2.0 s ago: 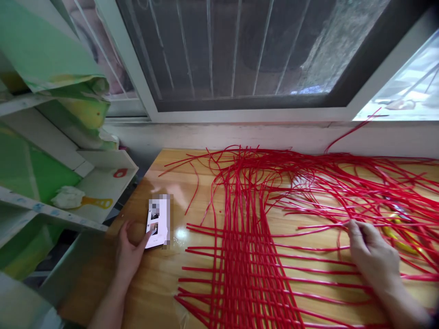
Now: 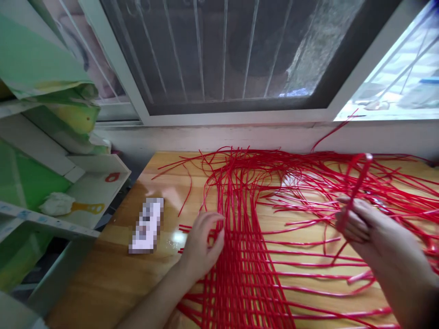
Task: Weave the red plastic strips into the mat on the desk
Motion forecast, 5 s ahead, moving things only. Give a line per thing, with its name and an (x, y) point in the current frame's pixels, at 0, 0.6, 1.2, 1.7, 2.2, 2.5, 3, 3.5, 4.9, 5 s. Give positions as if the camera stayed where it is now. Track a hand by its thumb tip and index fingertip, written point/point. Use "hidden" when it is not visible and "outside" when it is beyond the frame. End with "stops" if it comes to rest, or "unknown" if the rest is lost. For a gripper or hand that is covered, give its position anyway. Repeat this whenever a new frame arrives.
long red plastic strip: (354, 194) (300, 215) (300, 224) (276, 213) (278, 224) (272, 220) (273, 215) (269, 216) (265, 225) (263, 222)
left hand: (220, 232)/(224, 219) (271, 244)/(272, 252) (264, 234)/(265, 238) (258, 216)/(255, 203) (258, 227)/(256, 219) (260, 227)/(256, 218) (262, 226)/(255, 210) (262, 226)/(253, 208) (253, 221)/(252, 222) (251, 221)/(251, 223)
right hand: (347, 201)/(342, 207) (294, 216)/(299, 219) (291, 224)/(304, 225) (274, 214)/(273, 219) (278, 223)/(280, 230) (272, 222)/(271, 225) (273, 215)/(271, 215) (270, 217)/(265, 216) (267, 224)/(265, 226) (265, 224)/(261, 220)

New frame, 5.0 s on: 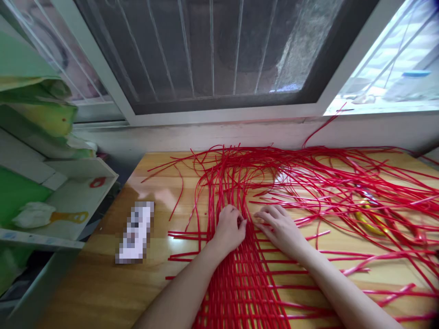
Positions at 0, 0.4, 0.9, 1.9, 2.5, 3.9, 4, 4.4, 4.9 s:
long red plastic strip: (256, 221) (252, 222) (255, 217) (255, 217) (252, 220) (245, 219) (245, 219) (247, 216) (246, 216)
left hand: (244, 221)/(244, 223) (244, 212)/(247, 216) (243, 216)/(245, 211) (249, 226)/(247, 220) (245, 222)/(248, 217) (239, 221)/(240, 213) (240, 220)/(240, 212) (240, 209)/(237, 204) (125, 254)/(106, 245)
right hand: (258, 223)/(255, 220) (253, 226)/(249, 226) (255, 221)/(254, 224) (256, 219)/(258, 223) (256, 225)/(251, 224) (246, 225)/(244, 225) (245, 225)/(242, 224) (247, 218)/(249, 225) (246, 217)/(248, 223)

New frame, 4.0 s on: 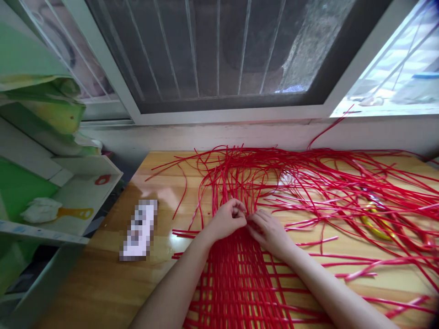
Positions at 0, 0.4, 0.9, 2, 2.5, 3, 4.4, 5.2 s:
left hand: (244, 221)/(245, 213) (245, 210)/(242, 205) (129, 251)/(111, 242) (135, 225)/(121, 215) (145, 202)/(130, 201) (130, 205)/(126, 203) (126, 229)/(117, 220) (246, 226)/(247, 222)
right hand: (249, 225)/(246, 224) (251, 219)/(253, 226) stops

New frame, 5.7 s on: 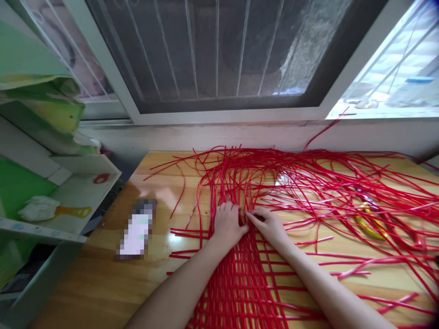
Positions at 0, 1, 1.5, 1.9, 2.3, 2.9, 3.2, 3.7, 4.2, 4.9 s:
long red plastic strip: (248, 214) (251, 217) (241, 216) (239, 218) (240, 217) (245, 218) (244, 218) (245, 216) (247, 216) (237, 216)
left hand: (245, 224)/(240, 211) (242, 221)/(249, 217) (230, 217)/(233, 209) (234, 206)/(232, 200) (193, 211)/(192, 205) (238, 226)/(238, 219) (239, 224)/(238, 213) (241, 218)/(236, 213) (240, 221)/(247, 217) (231, 212)/(228, 206)
right hand: (248, 214)/(247, 218) (250, 218)/(249, 221) (246, 227)/(240, 215) (241, 221)/(239, 220) (242, 219)/(240, 220) (246, 218)/(244, 220) (245, 219)/(244, 223) (246, 216)/(245, 221) (248, 219)/(245, 220) (242, 223)/(238, 213)

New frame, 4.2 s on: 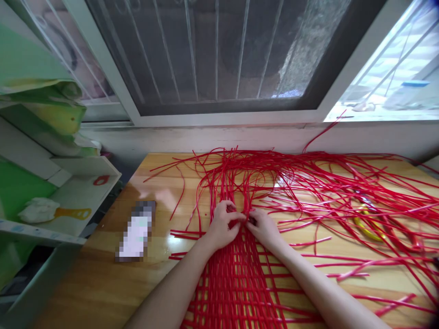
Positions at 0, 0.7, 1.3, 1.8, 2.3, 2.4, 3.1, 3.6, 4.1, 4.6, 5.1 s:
long red plastic strip: (247, 218) (237, 218) (240, 216) (239, 216) (236, 218) (237, 218) (232, 219) (235, 217) stops
left hand: (240, 223)/(246, 219) (231, 214)/(228, 207) (233, 217)/(232, 215) (237, 217)/(236, 216) (229, 214)/(230, 204) (228, 213)/(227, 204) (230, 213)/(223, 208) (231, 224)/(233, 219) (232, 218)/(231, 210) (232, 218)/(230, 214) (229, 210)/(232, 206)
right hand: (247, 221)/(245, 222) (242, 225)/(238, 215) (241, 217)/(241, 222) (241, 217)/(240, 222) (240, 224)/(236, 221) (242, 225)/(236, 215) (235, 224)/(232, 224) (237, 216)/(236, 218) (237, 217)/(236, 221) (237, 215)/(238, 220) (238, 220)/(236, 221)

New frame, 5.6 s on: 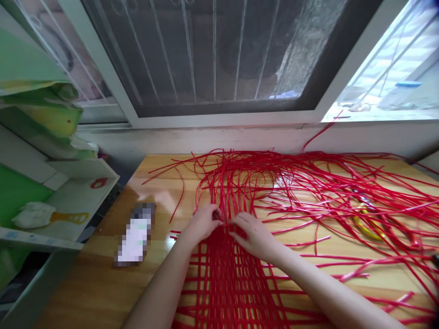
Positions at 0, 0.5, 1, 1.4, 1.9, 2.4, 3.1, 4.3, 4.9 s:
long red plastic strip: (228, 224) (226, 221) (226, 227) (225, 226) (233, 216) (230, 215) (229, 215) (231, 218) (227, 215)
left hand: (220, 222)/(222, 219) (222, 218)/(223, 215) (133, 235)/(126, 227) (127, 246)/(114, 235) (198, 221)/(201, 216) (222, 223)/(222, 214) (223, 216)/(223, 209) (228, 219)/(228, 216) (217, 212)/(219, 208)
right hand: (234, 233)/(229, 228) (228, 227)/(229, 228) (227, 227)/(230, 229) (227, 227)/(229, 228) (233, 217)/(235, 221) (229, 216)/(228, 220) (230, 215)/(230, 221) (231, 218)/(230, 221) (231, 223)/(226, 217)

